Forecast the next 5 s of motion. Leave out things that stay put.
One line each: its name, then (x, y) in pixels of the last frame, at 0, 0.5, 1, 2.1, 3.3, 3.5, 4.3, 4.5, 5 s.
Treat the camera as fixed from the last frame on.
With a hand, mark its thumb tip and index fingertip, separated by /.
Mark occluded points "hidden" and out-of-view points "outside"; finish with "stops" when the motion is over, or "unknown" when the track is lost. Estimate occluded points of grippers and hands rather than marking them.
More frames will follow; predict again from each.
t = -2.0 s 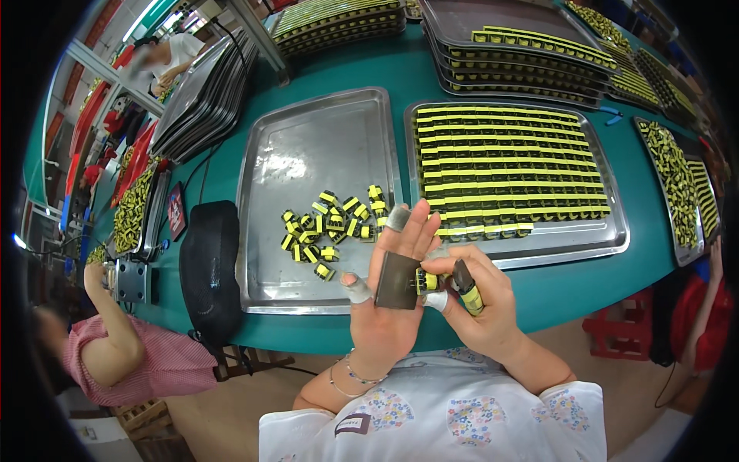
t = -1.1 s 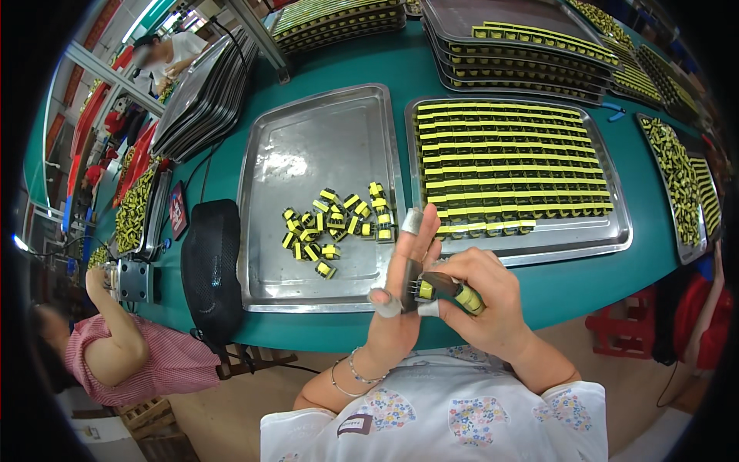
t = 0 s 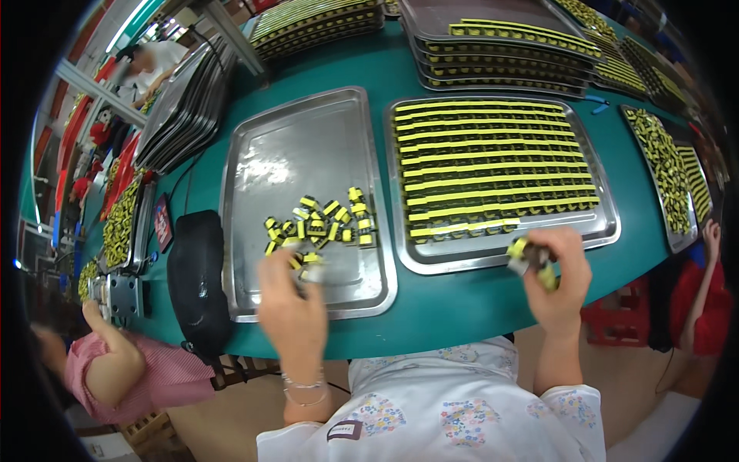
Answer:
pliers with yellow-green handles: (543, 268) (530, 225) (528, 224) (460, 305) (455, 285) stops
dark rectangular metal plate: hidden hidden (299, 298) (320, 295) (361, 295) (360, 298) (363, 299) (365, 296) (367, 303)
small yellow and black transformer: (518, 248) hidden hidden (525, 223) stops
small yellow and black transformer: hidden hidden hidden (356, 278) (402, 275) (402, 276) stops
left hand: (304, 277)/(295, 251) (314, 285)/(303, 247) (304, 289)/(302, 268) (349, 289)/(338, 262) (408, 293)/(397, 256) (408, 294)/(395, 261) (413, 296)/(397, 261) stops
right hand: (534, 264)/(532, 237) (539, 235)/(537, 215) (535, 233)/(533, 216) (438, 323)/(442, 303) (450, 301)/(452, 275) (445, 298)/(458, 277) (444, 296)/(461, 275) (446, 294)/(463, 273) (453, 296)/(457, 280)

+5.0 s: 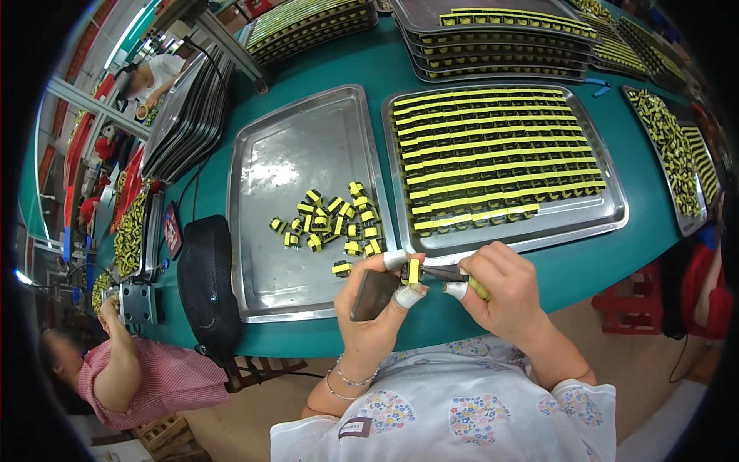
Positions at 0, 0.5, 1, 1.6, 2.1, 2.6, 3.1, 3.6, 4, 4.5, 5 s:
pliers with yellow-green handles: (464, 276) (479, 265) (484, 258) (454, 299) (453, 301) (453, 303) (452, 347) (562, 210) (551, 207) (492, 275) (469, 273)
dark rectangular metal plate: (373, 296) (378, 279) (374, 277) (391, 284) (399, 288) (404, 289) (363, 289) (337, 289) (291, 290) (369, 281) (368, 285)
small yellow and black transformer: (412, 271) (421, 269) (452, 273) (417, 287) (416, 290) (418, 293) (450, 294) (489, 262) (517, 237) (545, 209) (545, 209)
small yellow and black transformer: (342, 268) (342, 268) (342, 268) (342, 268) (342, 268) (342, 268) (342, 268) (344, 269) (315, 269) (406, 269) (408, 270)
left hand: (421, 289)/(402, 255) (403, 267)/(409, 244) (345, 264)/(384, 240) (331, 290)/(396, 210) (349, 297)/(402, 212) (363, 295)/(415, 219) (391, 291)/(414, 260) (343, 286)/(341, 260) (317, 271)/(297, 247) (396, 274)/(407, 241) (402, 276)/(407, 245)
right hand: (460, 287)/(463, 271) (455, 281)/(450, 249) (458, 281)/(445, 259) (434, 296)/(419, 273) (435, 307)/(420, 278) (446, 303)/(426, 280) (440, 330)/(425, 319) (568, 223)/(566, 199) (557, 218)/(557, 197) (483, 283)/(493, 263) (462, 287)/(464, 261)

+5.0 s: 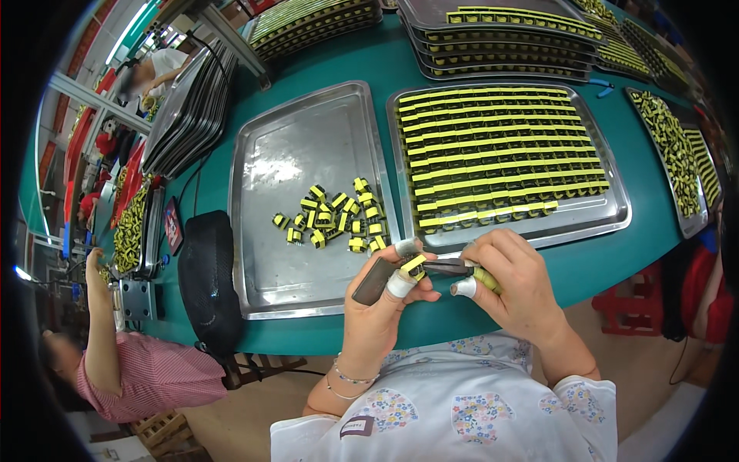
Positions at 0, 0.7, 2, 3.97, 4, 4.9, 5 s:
pliers with yellow-green handles: (473, 271) (472, 282) (465, 277) (454, 295) (454, 295) (454, 332) (452, 339)
dark rectangular metal plate: (373, 282) (383, 289) (377, 291) (403, 292) (402, 292) (431, 290) (436, 290)
small yellow and black transformer: (413, 267) (423, 280) (411, 271) (414, 292) (414, 292) (454, 279) (455, 285)
left hand: (407, 273)/(412, 242) (415, 286)/(423, 259) (423, 285)/(403, 259) (347, 305)/(395, 214) (349, 307)/(398, 214) (420, 295)/(450, 244) (429, 294)/(453, 258)
right hand: (466, 285)/(469, 259) (479, 292)/(475, 275) (460, 290)/(463, 271) (435, 303)/(418, 278) (436, 302)/(421, 277) (445, 317)/(429, 307) (441, 325)/(429, 315)

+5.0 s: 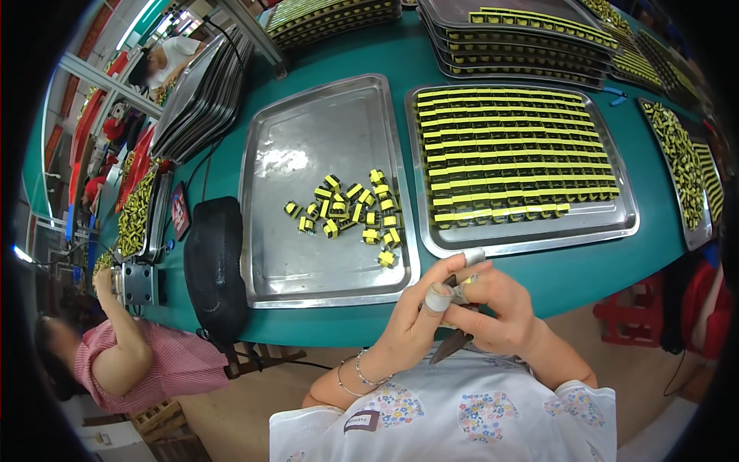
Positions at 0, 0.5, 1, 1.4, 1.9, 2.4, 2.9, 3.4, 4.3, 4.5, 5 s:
pliers with yellow-green handles: (462, 335) (466, 345) (607, 226) (579, 211) (585, 210) (577, 209) (577, 208) (573, 210) (606, 221) (533, 279) (485, 272)
dark rectangular metal plate: (449, 284) (448, 293) (376, 275) (337, 275) (343, 270) (359, 268) (361, 268) (363, 269) (375, 263) (380, 261) (388, 273)
small yellow and black transformer: (470, 280) (469, 295) (589, 209) hidden hidden hidden hidden hidden (576, 208) stops
small yellow and black transformer: (386, 258) (386, 258) (386, 258) (367, 252) (384, 250) (399, 249) (402, 252) (403, 253) (417, 250) (420, 248) (431, 258)
left hand: (443, 287)/(466, 254) (447, 301)/(464, 257) (386, 274)/(379, 251) (360, 259)/(352, 235) (373, 259)/(366, 229) (391, 264)/(387, 231) (395, 266)/(388, 233) (397, 269)/(390, 235) (398, 258)/(411, 228) (402, 252)/(415, 228) (425, 266)/(423, 234)
right hand: (451, 320)/(441, 310) (455, 326)/(443, 318) (597, 229)/(602, 203) (582, 226)/(582, 203) (586, 219)/(589, 204) (582, 221)/(586, 203) (580, 220)/(584, 201) (574, 222)/(575, 200) (591, 230)/(588, 217) (514, 291)/(515, 279) (472, 285)/(482, 259)

